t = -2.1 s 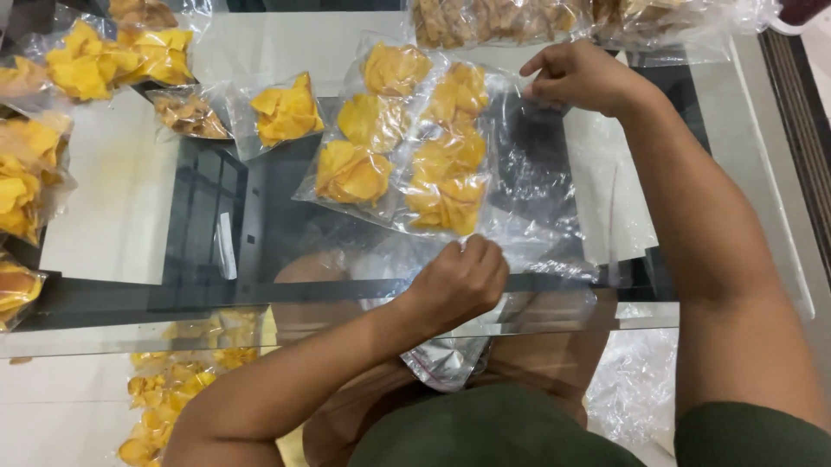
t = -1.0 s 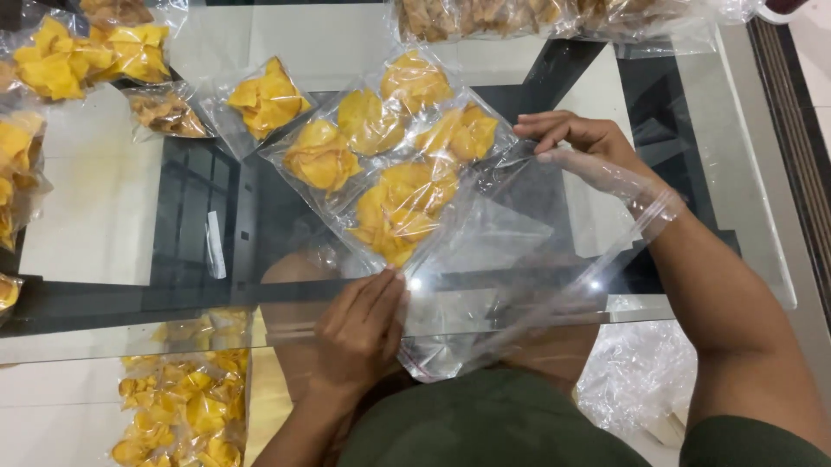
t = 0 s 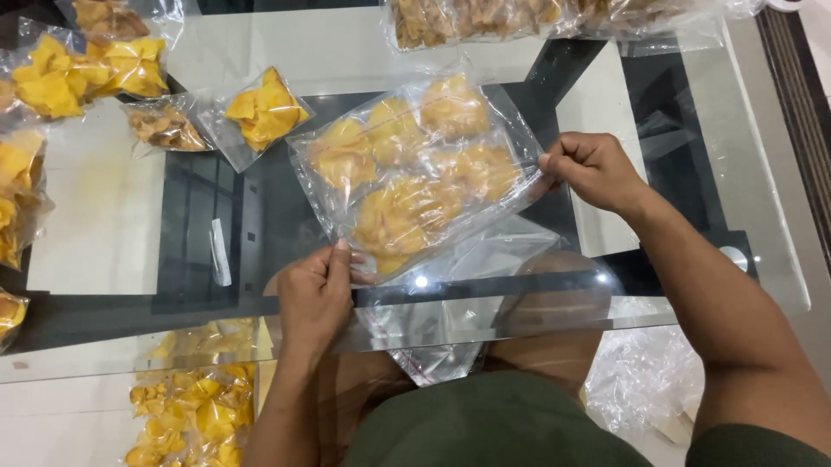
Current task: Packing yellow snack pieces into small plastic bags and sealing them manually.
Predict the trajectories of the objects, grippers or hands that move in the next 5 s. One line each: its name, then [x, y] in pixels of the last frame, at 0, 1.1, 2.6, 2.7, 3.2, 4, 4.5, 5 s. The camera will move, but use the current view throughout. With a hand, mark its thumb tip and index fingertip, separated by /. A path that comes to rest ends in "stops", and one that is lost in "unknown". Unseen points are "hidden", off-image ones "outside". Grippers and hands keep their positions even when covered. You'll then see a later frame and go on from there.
large clear bag filled with yellow chip packets: [413, 171] [416, 176] [424, 173] [425, 173] [445, 121] [464, 146] [394, 47] outside
left hand: [342, 244]/[365, 268] [315, 195]/[322, 208] [348, 221]/[352, 184] [345, 216]/[351, 184] [325, 136]/[324, 166] [374, 161]/[369, 149] [282, 82]/[274, 57] [250, 21]/outside
right hand: [540, 158]/[541, 175] [508, 106]/[512, 126] [520, 160]/[492, 139] [517, 164]/[490, 140] [566, 84]/[572, 118] [522, 148]/[525, 132] [473, 46]/[472, 41] outside

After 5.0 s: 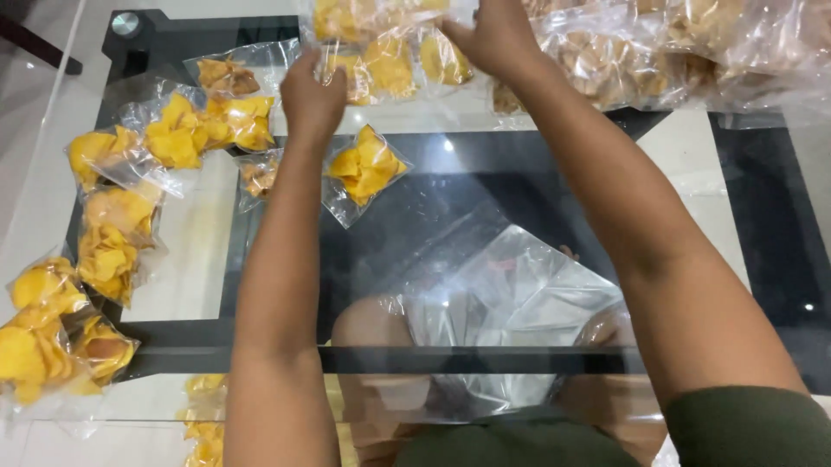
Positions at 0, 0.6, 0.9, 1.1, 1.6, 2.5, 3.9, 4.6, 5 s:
large clear bag filled with yellow chip packets: [390, 42] [397, 81] stops
left hand: [337, 72]/[316, 49] [390, 153]/[378, 124] [445, 284]/[441, 250] [468, 310]/[462, 304] [470, 308]/[463, 300] [529, 301]/[523, 290] [432, 210]/[409, 162] [421, 194]/[406, 163] [386, 188]/[351, 143]
right hand: [447, 31]/[467, 12] [505, 197]/[498, 176] [781, 333]/[770, 324] outside [639, 446]/[641, 452] outside [678, 193]/[688, 192] [705, 170]/[716, 157] [702, 169]/[690, 161]

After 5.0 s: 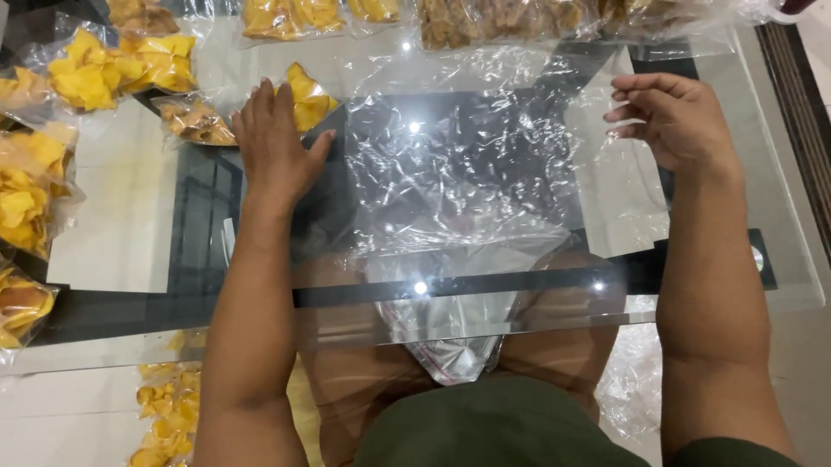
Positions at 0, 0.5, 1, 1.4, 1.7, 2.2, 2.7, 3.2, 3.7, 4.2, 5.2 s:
large crinkled clear plastic bag: [493, 156] [489, 159] [480, 156] [480, 157] [476, 155] [478, 157] [500, 168] stops
small packet of flat yellow chips: hidden hidden outside [159, 215] [233, 191] [246, 181] [250, 183] [391, 121] [477, 149] [466, 171] [466, 141]
small packet of yellow chips with a reddish piece: [22, 306] [22, 306] [45, 285] [190, 239] [265, 216] [288, 222] stops
small packet of round yellow chips: hidden hidden hidden [104, 211] [112, 213] [162, 213] stops
small packet of yellow chips: hidden outside outside [103, 157] [150, 133] [170, 146] stops
small packet of yellow chips: [22, 214] [22, 214] [22, 214] [159, 137] [205, 113] [222, 122] stops
small packet of yellow chips: [34, 156] [34, 156] [34, 156] [74, 118] [73, 127] [91, 132] stops
small packet of brown chips: [196, 121] [196, 121] [196, 121] [218, 112] hidden hidden hidden hidden [270, 93] stops
left hand: [328, 135]/[284, 86] [114, 101]/[12, 74] outside [139, 179]/[83, 172] [193, 154]/[158, 141] [274, 209]/[231, 152] [274, 213]/[241, 152] [339, 82]/[392, 97] [390, 102]/[452, 143] [459, 157]/[450, 139] [451, 142]/[451, 136]
right hand: [634, 93]/[624, 86] [609, 107]/[601, 104] [608, 101]/[602, 103] [607, 101]/[600, 104] [607, 106]/[597, 103] [596, 113]/[590, 98] [600, 104]/[609, 80] [531, 123]/[525, 68] [508, 127]/[505, 109] [497, 149]/[498, 139] [502, 133]/[485, 138]

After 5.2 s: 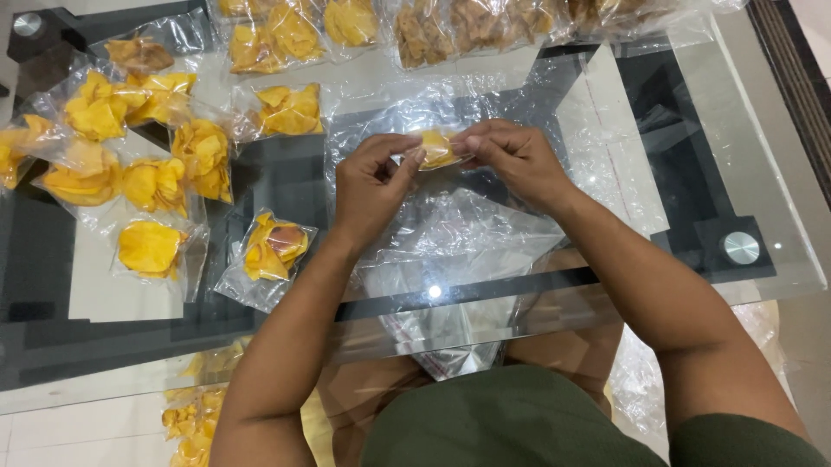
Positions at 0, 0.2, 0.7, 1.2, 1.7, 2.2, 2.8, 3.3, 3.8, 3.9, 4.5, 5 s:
left hand: [421, 151]/[420, 146] [415, 149]/[415, 143] [413, 148]/[408, 140] [399, 148]/[410, 141] [417, 154]/[412, 128] [414, 150]/[415, 142] [426, 159]/[419, 139] [429, 164]/[428, 158] [412, 154]/[409, 140] [409, 154]/[407, 145] [420, 169]/[421, 143] [415, 169]/[421, 149]
right hand: [470, 138]/[456, 143] [466, 148]/[460, 134] [474, 137]/[476, 115] [486, 137]/[468, 132] [471, 148]/[466, 122] [469, 143]/[465, 134] [466, 146]/[462, 141] [457, 160]/[454, 151] [469, 145]/[466, 134] [471, 144]/[465, 136] [466, 162]/[461, 140] [466, 157]/[459, 142]

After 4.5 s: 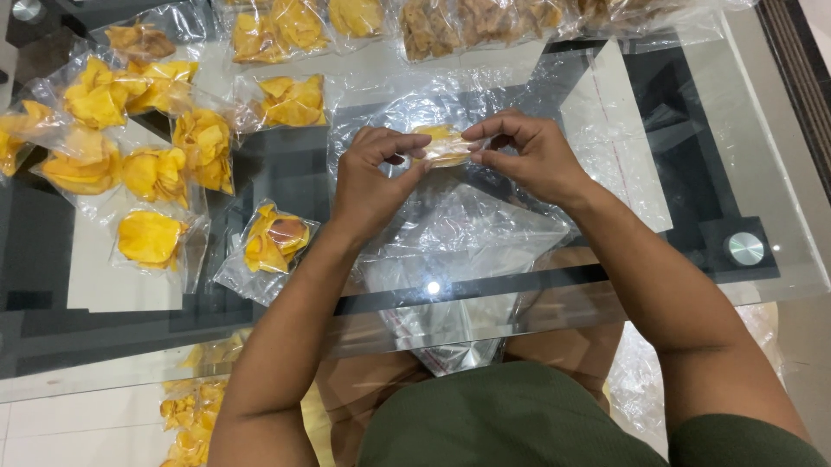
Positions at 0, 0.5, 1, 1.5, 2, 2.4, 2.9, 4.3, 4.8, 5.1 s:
large crinkled clear plastic bag: [478, 171] [478, 171] [478, 171] [478, 171] [478, 171] [478, 171] [478, 171] [464, 176] [453, 207] [459, 215]
small packet of flat yellow chips: [443, 145] [438, 141] [439, 139] [441, 144] [433, 149] [431, 152] [571, 58] [471, 155] [426, 156] [393, 133]
left hand: [426, 167]/[428, 141] [422, 167]/[428, 147] [425, 157]/[426, 152] [418, 155]/[418, 146] [412, 154]/[405, 150] [411, 153]/[403, 148] [477, 180]/[460, 143] [512, 236]/[506, 236] [525, 271]/[527, 259] [535, 293]/[539, 282]
right hand: [472, 161]/[468, 139] [472, 156]/[466, 141] [473, 149]/[467, 143] [474, 144]/[470, 136] [468, 151]/[464, 152] [449, 157]/[455, 154] [613, 58]/[621, 48] [517, 162]/[519, 155] [471, 176]/[466, 169] [438, 155]/[433, 148]

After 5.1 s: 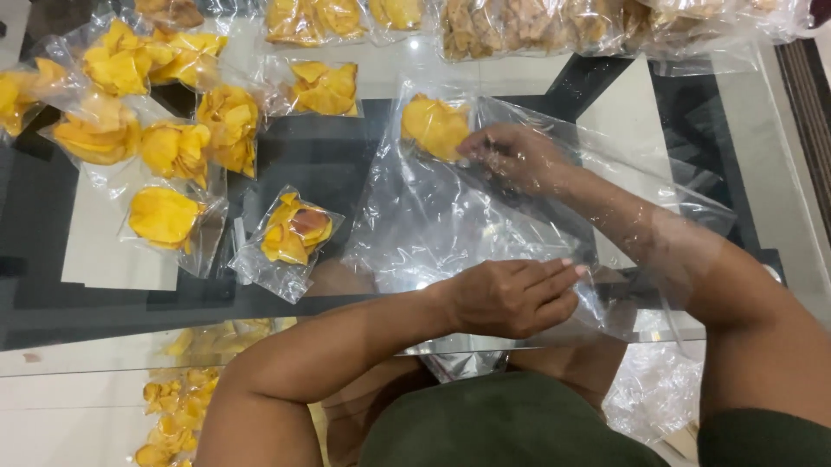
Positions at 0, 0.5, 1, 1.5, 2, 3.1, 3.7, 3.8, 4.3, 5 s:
large crinkled clear plastic bag: [513, 214] [513, 213] [517, 212] [513, 206] [504, 170] [515, 159] [523, 159] [522, 159] [532, 154] [532, 154]
small packet of flat yellow chips: [435, 127] [422, 124] [417, 119] [411, 110] [399, 100] [420, 102] stops
small packet of pointed yellow chips: [323, 88] [323, 88] [323, 88] [323, 88] [323, 88] [326, 88] [346, 121] [343, 122] [357, 56] [468, 121]
left hand: [566, 302]/[570, 291] [567, 302]/[569, 288] [509, 188]/[506, 173] [434, 164]/[446, 143] [457, 160]/[435, 116] [309, 121]/[307, 75] [329, 161]/[330, 101] [317, 145]/[321, 112] [333, 67]/[350, 66] [435, 127]/[456, 127]
right hand: [472, 155]/[466, 147] [457, 151]/[464, 137] [466, 165]/[455, 131] [467, 151]/[460, 125] [661, 72]/[626, 83] [652, 87]/[672, 60] [659, 85]/[678, 58] [659, 86]/[678, 60] [648, 88]/[666, 62] [489, 189]/[488, 172]

